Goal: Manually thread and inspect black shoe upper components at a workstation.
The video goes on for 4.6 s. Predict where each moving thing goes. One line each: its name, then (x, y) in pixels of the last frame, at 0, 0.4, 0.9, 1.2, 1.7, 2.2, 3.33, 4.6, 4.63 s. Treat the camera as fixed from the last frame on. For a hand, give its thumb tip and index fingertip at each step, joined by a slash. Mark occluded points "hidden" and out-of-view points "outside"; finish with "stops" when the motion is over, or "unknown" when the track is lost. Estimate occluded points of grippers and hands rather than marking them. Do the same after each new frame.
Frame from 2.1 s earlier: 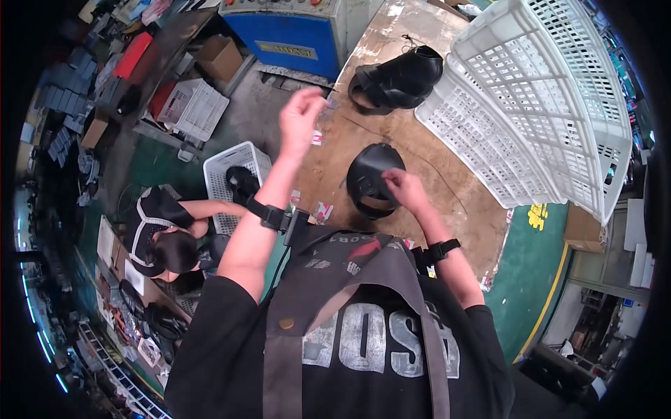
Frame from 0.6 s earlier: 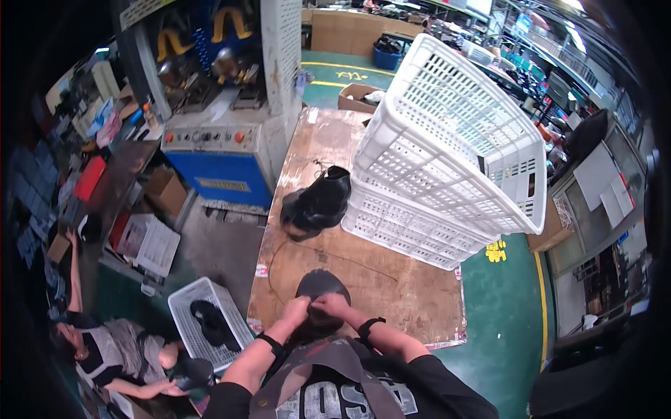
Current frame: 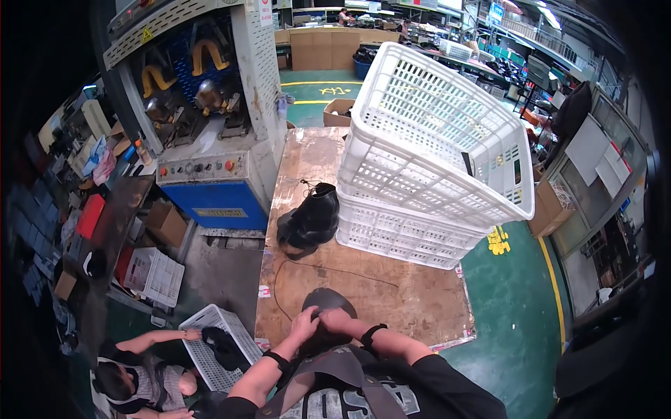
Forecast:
thin black shoelace: (309, 265) (310, 266) (282, 282) (318, 281) (319, 290) (323, 286) (324, 287) (349, 302) (349, 302)
left hand: (319, 319)/(318, 311) (324, 322)/(321, 321) (317, 314)/(319, 318) (255, 292)/(259, 294) (295, 298)/(296, 298) (336, 321)/(338, 320) (338, 319)/(336, 316) (315, 319)/(316, 320) (315, 319)/(317, 320)
right hand: (323, 321)/(322, 318) (330, 318)/(330, 315) (335, 332)/(334, 321) (350, 309)/(350, 307) (347, 316)/(350, 314) (351, 308)/(348, 311) (343, 311)/(342, 313) (327, 321)/(328, 316) (327, 322)/(328, 316)

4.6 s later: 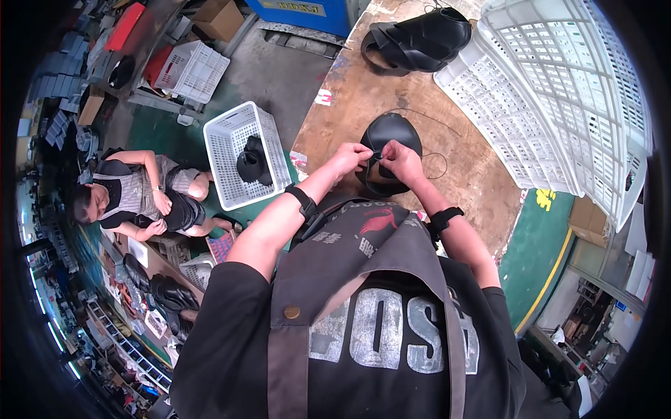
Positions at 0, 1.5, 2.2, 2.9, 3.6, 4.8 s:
thin black shoelace: (417, 153) (367, 156) (390, 122) (391, 120) (409, 178) (359, 131)
left hand: (371, 153)/(372, 154) (324, 112)/(327, 107) (397, 161)/(391, 157) (394, 162)/(394, 152) (381, 164)/(382, 142) (278, 65)/(262, 63)
right hand: (383, 163)/(388, 156) (410, 176)/(416, 151) (406, 164)/(402, 159) (405, 166)/(403, 164) (445, 186)/(449, 184) (411, 174)/(419, 174)

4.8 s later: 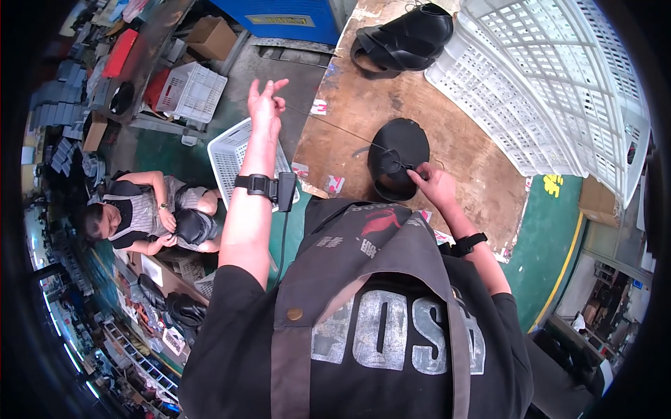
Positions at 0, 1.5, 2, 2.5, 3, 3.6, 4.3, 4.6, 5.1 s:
thin black shoelace: (356, 136) (376, 148) (379, 157) (381, 160) (385, 162) (383, 162) (392, 171) (391, 169) (389, 164)
left hand: (271, 80)/(255, 79) (366, 147)/(367, 144) (383, 169)/(384, 165) (385, 166)/(387, 163) (390, 168)/(387, 164) (394, 181)/(395, 164) (382, 177)/(390, 151) (379, 183)/(380, 164) (394, 162)/(400, 156)
right hand: (411, 174)/(420, 173) (414, 186)/(414, 178) (415, 172)/(415, 168) (412, 173)/(409, 166) (412, 174)/(414, 170) (411, 174)/(412, 168) (422, 188)/(424, 187) (413, 181)/(427, 177) (405, 181)/(411, 178)

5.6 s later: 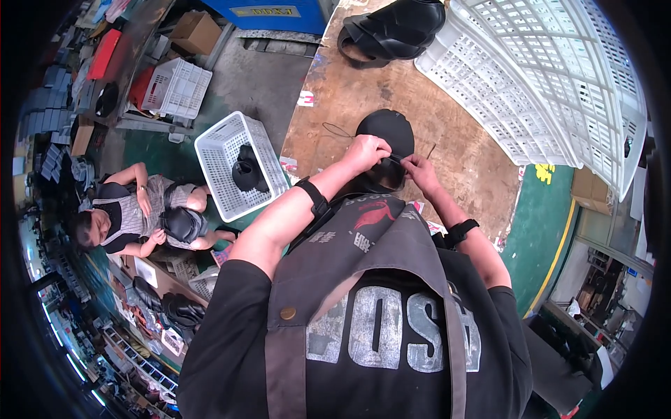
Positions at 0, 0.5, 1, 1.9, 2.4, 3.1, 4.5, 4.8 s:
black shoe upper: (383, 149) (383, 147) (378, 145) (380, 133) (387, 145) (389, 147) (371, 144) (373, 141)
thin black shoelace: (377, 152) (377, 152) (371, 145) (428, 139) (395, 144) (408, 145) (403, 141) (404, 139)
left hand: (387, 156)/(387, 154) (385, 160)/(384, 159) (386, 158)/(384, 158) (351, 152)/(359, 135) (374, 156)/(371, 151) (379, 157)/(379, 162) (377, 158)/(377, 167) (373, 153)/(377, 162)
right hand: (401, 161)/(400, 165) (398, 158)/(397, 162) (398, 154)/(395, 155) (506, 139)/(499, 132) (403, 135)/(400, 129) (390, 159)/(394, 150) (384, 157)/(386, 156) (385, 157)/(387, 150)

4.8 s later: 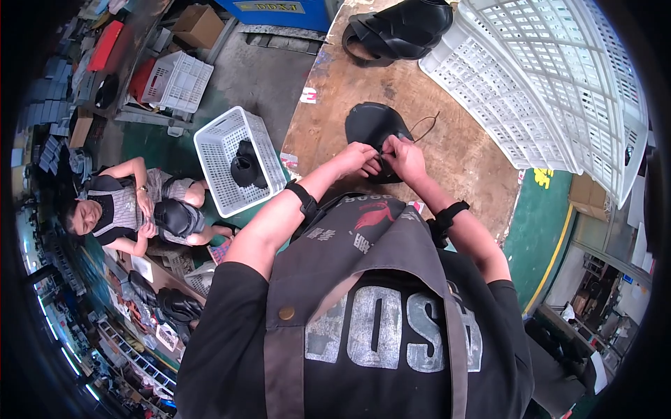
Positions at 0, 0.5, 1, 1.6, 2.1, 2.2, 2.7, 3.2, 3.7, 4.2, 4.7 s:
black shoe upper: (377, 140) (375, 139) (379, 141) (374, 142) (361, 144) (361, 144) (361, 144) (361, 144) (364, 143) (363, 136) (368, 133)
thin black shoelace: (407, 139) (377, 149) (370, 150) (375, 147) (381, 115) (381, 114) (380, 115) (378, 115) (380, 136) (386, 137) (390, 131)
left hand: (375, 152)/(379, 161) (348, 147)/(350, 154) (289, 142)/(293, 147) (297, 106)/(302, 108) (380, 84)/(381, 89) (379, 86)/(381, 91) (379, 78)/(383, 86) (343, 65)/(345, 54) (379, 127)/(374, 125) (385, 154)/(383, 151) (383, 152)/(383, 153)
right hand: (387, 156)/(389, 150) (415, 160)/(404, 128) (416, 166)/(424, 145) (418, 126)/(411, 128) (385, 129)/(377, 126) (390, 124)/(380, 122) (383, 118)/(374, 121) (389, 124)/(380, 124) (389, 127)/(382, 135) (393, 137)/(394, 136) (399, 123)/(397, 122)

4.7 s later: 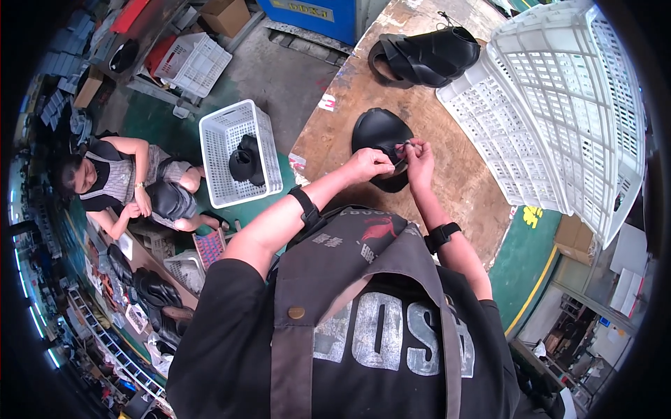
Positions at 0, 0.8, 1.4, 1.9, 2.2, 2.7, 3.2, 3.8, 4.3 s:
black shoe upper: (382, 149) (379, 153) (379, 146) (379, 146) (376, 146) (377, 146) (373, 149) (363, 161) (362, 161)
thin black shoelace: (399, 151) (396, 151) (395, 149) (388, 150) (391, 148) (394, 151) (390, 152) (376, 154) (376, 164)
left hand: (390, 169)/(389, 170) (394, 150)/(392, 143) (392, 153)/(388, 148) (387, 146)/(385, 150) (386, 148)/(386, 146) (391, 151)/(389, 149) (385, 149)/(383, 148) (372, 135)/(372, 135) (372, 187)/(362, 140)
right hand: (409, 145)/(408, 143) (399, 153)/(397, 150) (396, 148)/(396, 146) (393, 150)/(395, 148) (394, 152)/(393, 149) (398, 151)/(396, 149) (395, 149)/(391, 151) (392, 164)/(397, 150) (394, 170)/(397, 152)

